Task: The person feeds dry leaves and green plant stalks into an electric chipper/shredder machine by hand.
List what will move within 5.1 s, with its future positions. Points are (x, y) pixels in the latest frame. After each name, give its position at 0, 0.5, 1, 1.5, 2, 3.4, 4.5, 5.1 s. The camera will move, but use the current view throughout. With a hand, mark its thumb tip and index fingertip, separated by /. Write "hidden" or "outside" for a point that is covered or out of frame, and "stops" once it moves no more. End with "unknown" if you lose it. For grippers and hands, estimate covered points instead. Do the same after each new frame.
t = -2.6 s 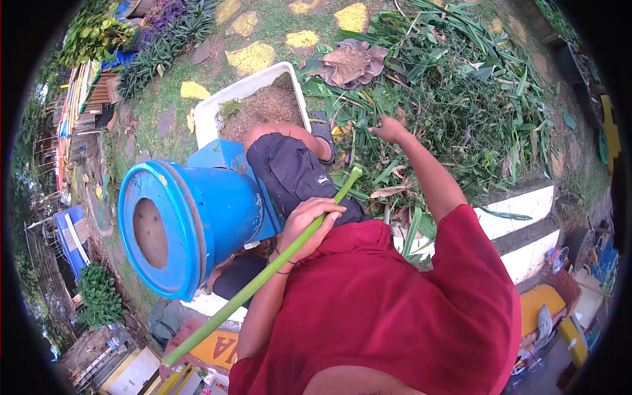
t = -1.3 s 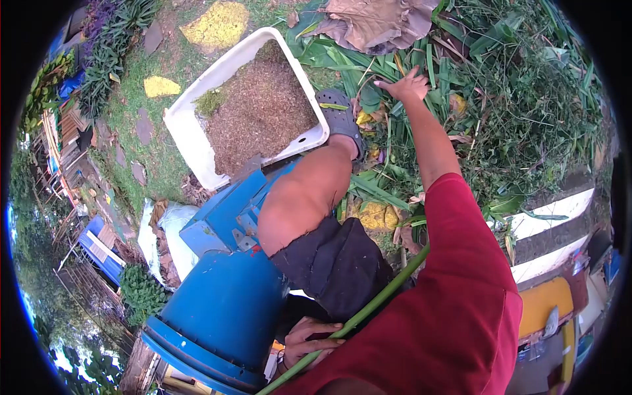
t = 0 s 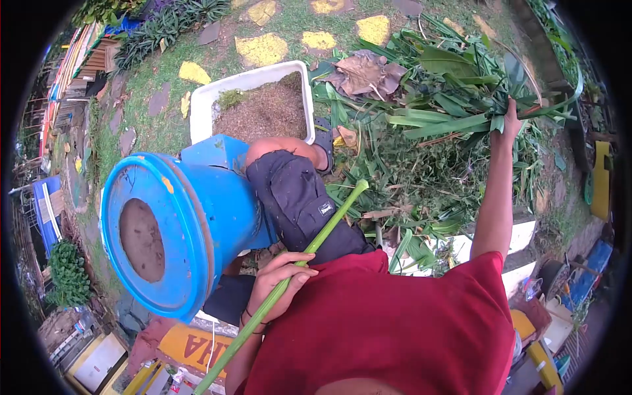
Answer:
long green plant stalk: (281, 286) (247, 356) outside (330, 317) (420, 236) (318, 269) (340, 279) (348, 266)
bunch of long green leaves: (474, 97) (507, 120) (496, 138) (494, 147) (502, 159) (544, 132) (486, 35) (490, 64)
left hand: (310, 275)/(314, 271) (270, 359)/(270, 346) outside (369, 339)/(366, 292) (445, 254)/(441, 236) (384, 277)/(398, 227) (380, 305)/(377, 266) (395, 288)/(387, 257)
right hand: (501, 96)/(502, 94) (529, 114)/(533, 110) (553, 145)/(545, 131) (568, 176)/(557, 154) (564, 186)/(559, 172) (610, 209)/(611, 193) unknown

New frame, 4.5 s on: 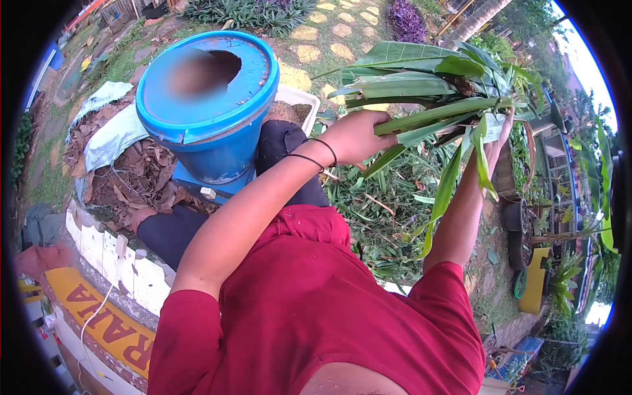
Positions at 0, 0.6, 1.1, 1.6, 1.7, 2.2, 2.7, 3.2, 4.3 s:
long green plant stalk: (370, 131) (369, 138) (350, 139) (371, 133) (360, 111) (92, 107) (40, 187) (45, 149) (64, 127)
bunch of long green leaves: (449, 89) (450, 111) (497, 170) (509, 139) (503, 122) (415, 8) outside (174, 13) (189, 38)
left hand: (396, 143)/(390, 134) (398, 152)/(388, 148) (369, 153)/(358, 158) (400, 145)/(393, 145) (390, 126)/(387, 130) (111, 76)/(153, 66) (37, 161)/(49, 147) (46, 125)/(60, 114) (65, 97)/(81, 91)
right hand: (508, 103)/(504, 93) (500, 120)/(495, 110) (535, 184)/(531, 174) (556, 166)/(554, 154) (552, 150)/(550, 138) (494, 18)/(485, 4) unknown

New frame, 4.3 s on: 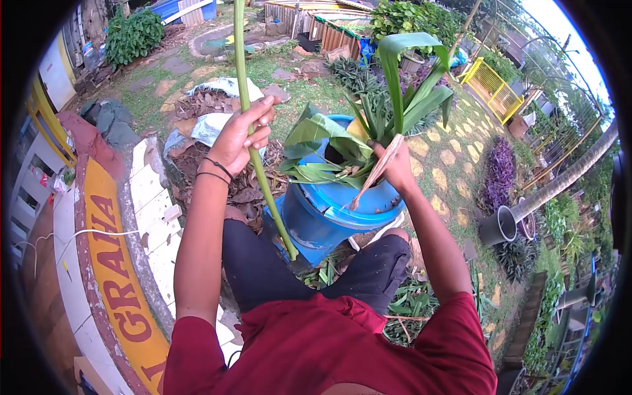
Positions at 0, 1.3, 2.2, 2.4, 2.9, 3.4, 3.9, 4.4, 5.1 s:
long green plant stalk: (247, 118) (305, 139) (306, 142) (307, 141) (309, 142) (316, 145) (314, 147) (320, 150) (319, 153)
bunch of long green leaves: (370, 133) (379, 131) (374, 146) (375, 145) (367, 152) (353, 153) (358, 156) (350, 157) (347, 161)
left hand: (267, 98)/(280, 106) (328, 149)/(328, 153) (329, 152)/(331, 156) (329, 152)/(330, 156) (333, 151)/(335, 156) (339, 155)/(340, 158) (338, 158)/(335, 164) (342, 164)/(341, 166) (343, 166)/(339, 170)
right hand: (372, 145)/(374, 139) (375, 133)/(376, 137) (382, 144)/(377, 137) (392, 143)/(385, 135) (377, 137)/(371, 133) (350, 168)/(349, 150) (370, 155)/(367, 150) (361, 168)/(355, 159) (376, 162)/(379, 127)

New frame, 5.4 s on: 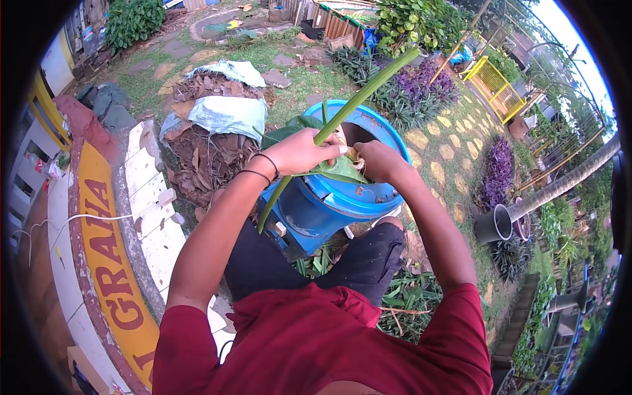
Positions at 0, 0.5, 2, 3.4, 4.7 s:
long green plant stalk: (322, 135) (324, 134) (202, 151) (230, 233) (257, 222)
bunch of long green leaves: (341, 156) (342, 158) (383, 114) (353, 148) hidden
left hand: (346, 150)/(346, 152) (345, 150)/(343, 155) (214, 126)/(231, 129) (230, 210)/(238, 212) (257, 202)/(263, 204)
right hand: (361, 164)/(358, 156) (360, 153)/(356, 141) (449, 124)/(440, 111) (362, 141)/(347, 115) (354, 293)/(393, 284)

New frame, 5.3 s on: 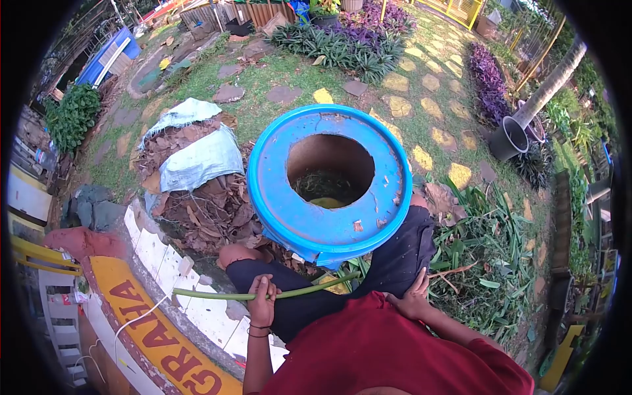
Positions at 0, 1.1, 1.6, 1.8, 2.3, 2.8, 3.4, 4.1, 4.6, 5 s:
long green plant stalk: (265, 296) hidden (266, 293) (266, 293) (266, 293) (266, 293) (282, 294) (288, 290) (292, 290) (291, 295)
right hand: (386, 297)/(428, 268) (386, 295)/(428, 268) (386, 295)/(428, 268) (386, 295)/(428, 268) (386, 295)/(429, 267) (385, 295)/(428, 267) (388, 294)/(429, 268) (397, 294)/(404, 264) (433, 224)/(443, 204) (465, 217)/(467, 200)

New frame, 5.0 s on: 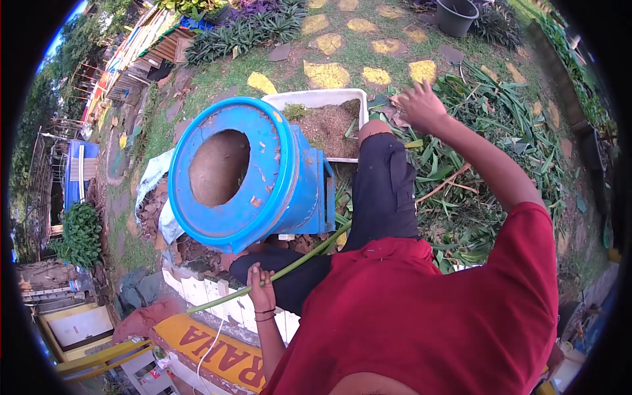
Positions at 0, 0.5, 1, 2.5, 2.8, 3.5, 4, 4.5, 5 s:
long green plant stalk: (272, 278) (274, 280) (280, 272) (297, 268) (298, 267) (296, 271) (275, 297) (274, 302) (272, 308)
bunch of large dry brown leaves: (397, 111) (397, 111) (397, 111) (399, 111) (391, 113) (431, 87) (412, 21) (241, 7) (190, 193)
left hand: (254, 268)/(258, 263) (253, 272)/(258, 267) (251, 272)/(256, 271) (260, 259)/(264, 259) (262, 259)/(266, 259) (269, 267)/(272, 266) (267, 287)/(271, 282) (271, 290)/(276, 284) (269, 295)/(273, 288)
right hand: (407, 118)/(400, 99) (344, 264)/(336, 250) (407, 104)/(411, 101) (409, 115)/(422, 120) (398, 119)/(409, 120) (436, 99)/(439, 100) (434, 43)/(437, 39) (292, 6)/(297, 2) (220, 199)/(198, 198)

